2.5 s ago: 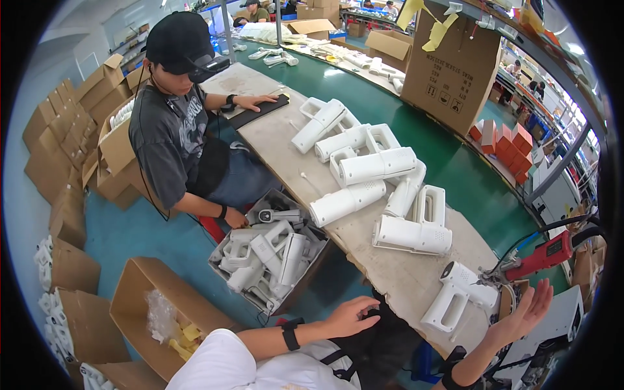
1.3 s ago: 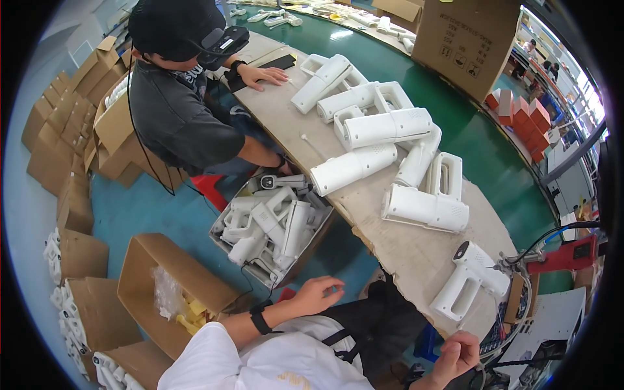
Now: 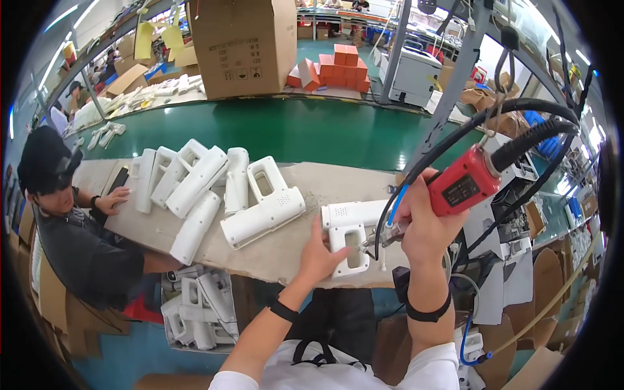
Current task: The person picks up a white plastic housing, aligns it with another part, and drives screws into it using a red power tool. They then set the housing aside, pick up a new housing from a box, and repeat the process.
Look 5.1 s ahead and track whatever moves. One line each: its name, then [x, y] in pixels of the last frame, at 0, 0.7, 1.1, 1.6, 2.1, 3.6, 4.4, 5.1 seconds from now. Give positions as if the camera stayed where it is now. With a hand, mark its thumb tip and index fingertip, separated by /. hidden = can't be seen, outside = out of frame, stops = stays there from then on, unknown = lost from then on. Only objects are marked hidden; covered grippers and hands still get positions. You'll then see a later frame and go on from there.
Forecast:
red power screwdriver: [453, 190] [437, 191] [412, 184] [369, 174] [446, 175] [410, 205] [376, 200] [395, 162]
white plastic housing with handle: [351, 230] [349, 233] [346, 233] [349, 232] [353, 218] [349, 218] [337, 215] [288, 284]
left hand: [348, 249]/[316, 218] [348, 258]/[319, 222] [347, 251]/[317, 220] [346, 246]/[320, 219] [349, 235]/[321, 208] [344, 239]/[327, 216] [337, 244]/[328, 218] [261, 315]/[241, 276]
right hand: [414, 177]/[419, 171] [396, 182]/[405, 176] [372, 174]/[379, 170] [343, 171]/[345, 176] [415, 165]/[417, 169] [385, 197]/[389, 200] [347, 197]/[350, 202] [370, 296]/[387, 266]

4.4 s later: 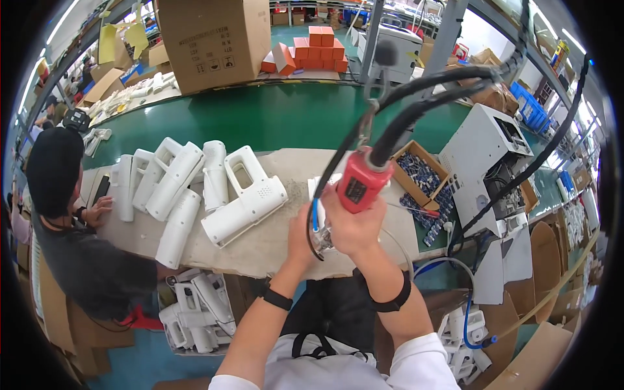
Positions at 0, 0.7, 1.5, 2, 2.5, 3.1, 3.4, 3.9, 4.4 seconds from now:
red power screwdriver: [359, 185] [376, 142] [376, 142] [376, 142] [376, 142] [376, 142] [376, 142] [376, 142] [377, 134]
white plastic housing with handle: [320, 203] [277, 281] [424, 347] [435, 374] hidden hidden hidden hidden hidden
left hand: [324, 233]/[312, 207] [252, 315]/[228, 276] [305, 332]/[307, 310] [280, 318]/[282, 308] [273, 325]/[272, 317] [242, 353]/[238, 352] [252, 366]/[245, 364] [224, 352]/[222, 350] [233, 278]/[231, 276]
right hand: [325, 185]/[329, 190] [362, 286]/[378, 253] [459, 342]/[452, 332] outside/[448, 384] [464, 350]/[456, 359] [314, 314]/[322, 313] [318, 287]/[328, 291] [311, 266]/[319, 272] [315, 264]/[324, 268]

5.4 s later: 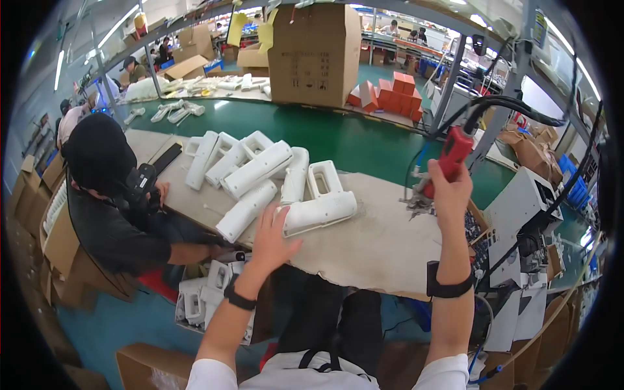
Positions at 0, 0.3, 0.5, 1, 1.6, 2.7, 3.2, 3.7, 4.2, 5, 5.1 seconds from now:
red power screwdriver: [449, 161] [480, 193] [502, 209] [508, 218] [500, 211] [470, 183] [453, 184] [475, 199] [495, 187] [430, 176] [455, 174]
white plastic housing with handle: [321, 205] [331, 211] [357, 230] [361, 244] [355, 242] [355, 247] [355, 248] [355, 248] [362, 250] [376, 256] [380, 250]
left hand: [294, 233]/[284, 209] [316, 253]/[307, 219] [365, 289]/[355, 250] [387, 265]/[389, 245] [388, 258]/[387, 237] [396, 260]/[393, 236] [398, 262]/[392, 240] [396, 268]/[390, 238] [361, 264]/[360, 231] [386, 264]/[379, 231] [388, 259]/[378, 228]
right hand: [435, 164]/[445, 156] [463, 193]/[475, 177] [481, 212]/[492, 197] [488, 214]/[497, 204] [477, 208]/[486, 199] [450, 172]/[450, 175] [435, 175]/[435, 181] [451, 190]/[453, 194] [462, 172]/[462, 179] [415, 168]/[416, 174] [430, 165]/[430, 170]

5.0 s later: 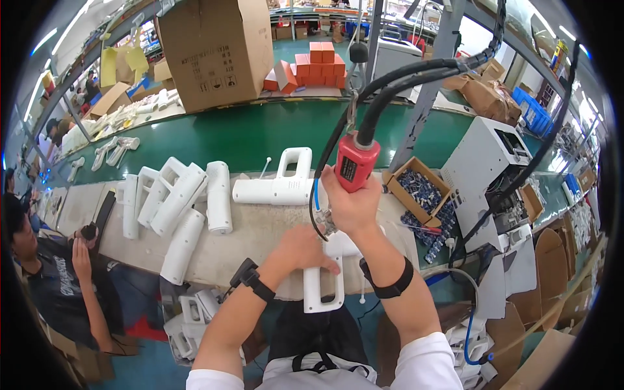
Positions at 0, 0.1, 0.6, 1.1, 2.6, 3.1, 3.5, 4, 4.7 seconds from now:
red power screwdriver: [353, 168] [383, 161] [374, 183] [428, 135] [383, 179] [383, 179] [360, 177] [402, 175] [376, 167]
white plastic housing with handle: [326, 258] [329, 250] [331, 251] [333, 245] [284, 309] [302, 302] [297, 284] [321, 249] [317, 252]
left hand: [339, 266]/[322, 230] [339, 260]/[320, 227] [343, 258]/[328, 226] [324, 255]/[301, 227] [274, 325]/[260, 297] [291, 320]/[276, 292] [284, 295]/[274, 277] [304, 255]/[274, 240] [309, 240]/[306, 240]
right hand: [329, 165]/[333, 171] [345, 159]/[348, 165] [341, 184]/[346, 190] [388, 129]/[394, 135] [276, 348]/[275, 293] [270, 331]/[283, 295] [340, 195]/[379, 153] [425, 176]/[381, 149] [335, 165]/[341, 163]

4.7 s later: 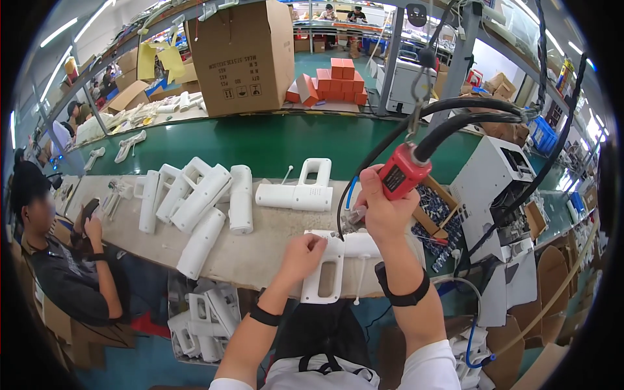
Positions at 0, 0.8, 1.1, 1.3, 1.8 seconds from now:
red power screwdriver: [398, 176] [385, 184] [410, 178] [416, 192] [382, 216]
left hand: [327, 244]/[324, 244] [339, 262]/[323, 248] [340, 260]/[325, 243] [340, 258]/[333, 240] [317, 254]/[311, 260]
right hand: [366, 172]/[369, 171] [353, 176]/[362, 179] [375, 170]/[376, 174] [378, 183]/[376, 188] [347, 212]/[356, 212]

